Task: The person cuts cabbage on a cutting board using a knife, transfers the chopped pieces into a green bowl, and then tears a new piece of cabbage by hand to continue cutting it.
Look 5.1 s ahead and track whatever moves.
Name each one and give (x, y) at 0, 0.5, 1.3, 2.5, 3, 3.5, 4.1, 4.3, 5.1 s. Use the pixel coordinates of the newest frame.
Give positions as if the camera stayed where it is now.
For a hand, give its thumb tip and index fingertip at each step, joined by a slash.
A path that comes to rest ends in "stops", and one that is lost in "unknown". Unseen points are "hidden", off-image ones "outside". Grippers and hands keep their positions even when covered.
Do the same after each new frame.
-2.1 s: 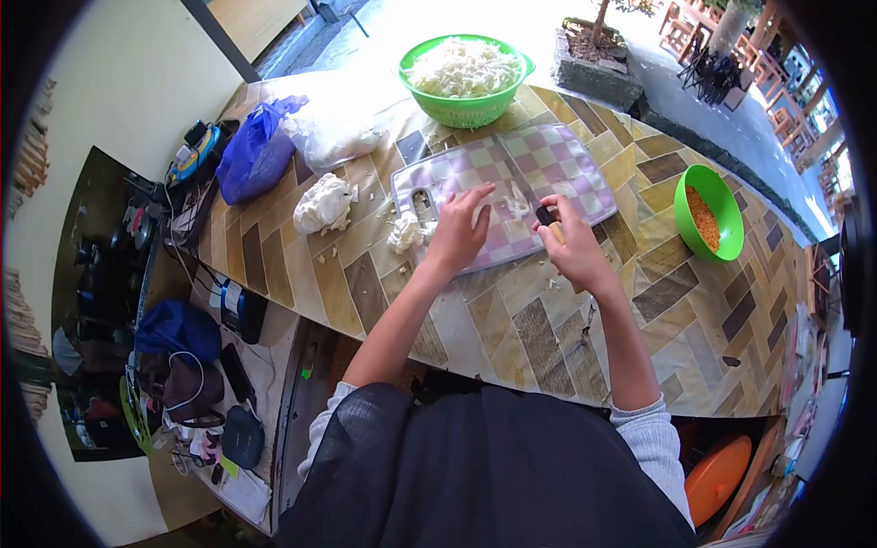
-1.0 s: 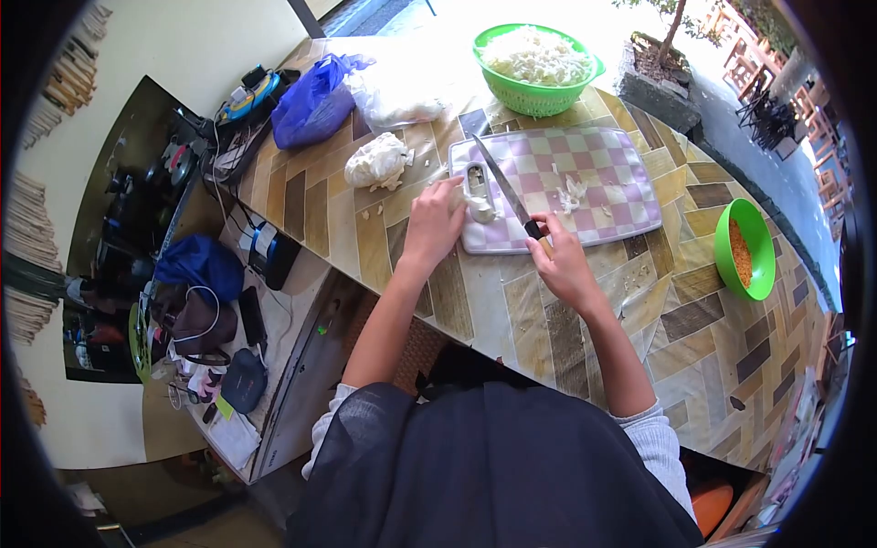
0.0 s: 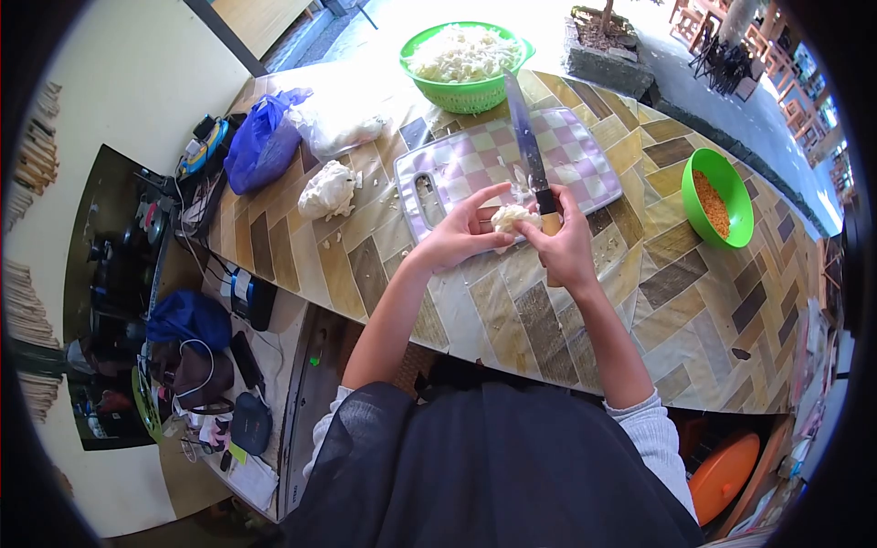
kitchen knife with black and wooden handle: (533, 160) (544, 156) (518, 158) (513, 190) (500, 192) (494, 180) (490, 180) (491, 186) (488, 196)
palm-sized white cabbage chunk: (511, 219) (462, 202) (430, 186) stops
small white cabbage leaf piece: hidden (529, 195) (498, 197) (488, 194) stops
left hand: (512, 239)/(513, 184) (453, 198)/(452, 180) (492, 193)/(493, 186) (484, 192)/(480, 184) (487, 212)/(486, 192) (491, 220)/(485, 195) stops
right hand: (521, 216)/(536, 191) (528, 195)/(542, 176) (519, 189)/(522, 190) (532, 226)/(544, 230) (514, 232)/(531, 240) (507, 212)/(520, 225) (500, 214)/(514, 226) (503, 224)/(518, 237) (498, 237)/(513, 245)

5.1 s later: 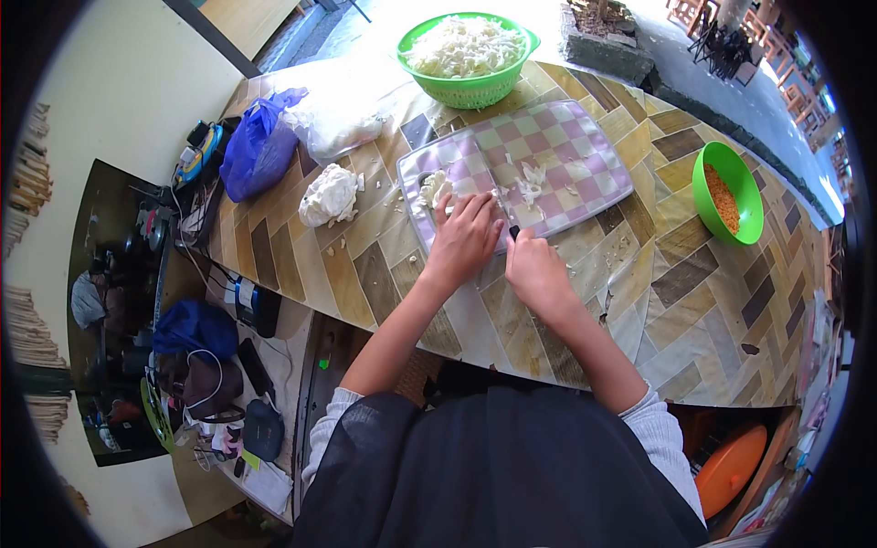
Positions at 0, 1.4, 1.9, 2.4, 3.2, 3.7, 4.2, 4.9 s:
kitchen knife with black and wooden handle: (497, 197) (497, 196) (495, 185) (489, 189) (491, 188) (478, 194) (543, 178) (532, 179)
left hand: (499, 224)/(492, 201) (492, 226)/(491, 203) (491, 226)/(490, 206) (489, 226)/(489, 208) (488, 230)/(462, 186) (482, 227)/(470, 190) (525, 192)/(521, 161) (451, 217)/(438, 198)
right hand: (509, 240)/(524, 247) (510, 237)/(525, 248) (504, 219)/(518, 228) (499, 226)/(515, 232) (503, 227)/(516, 241) (492, 240)/(507, 244) (556, 220)/(565, 230) (551, 213)/(560, 219)

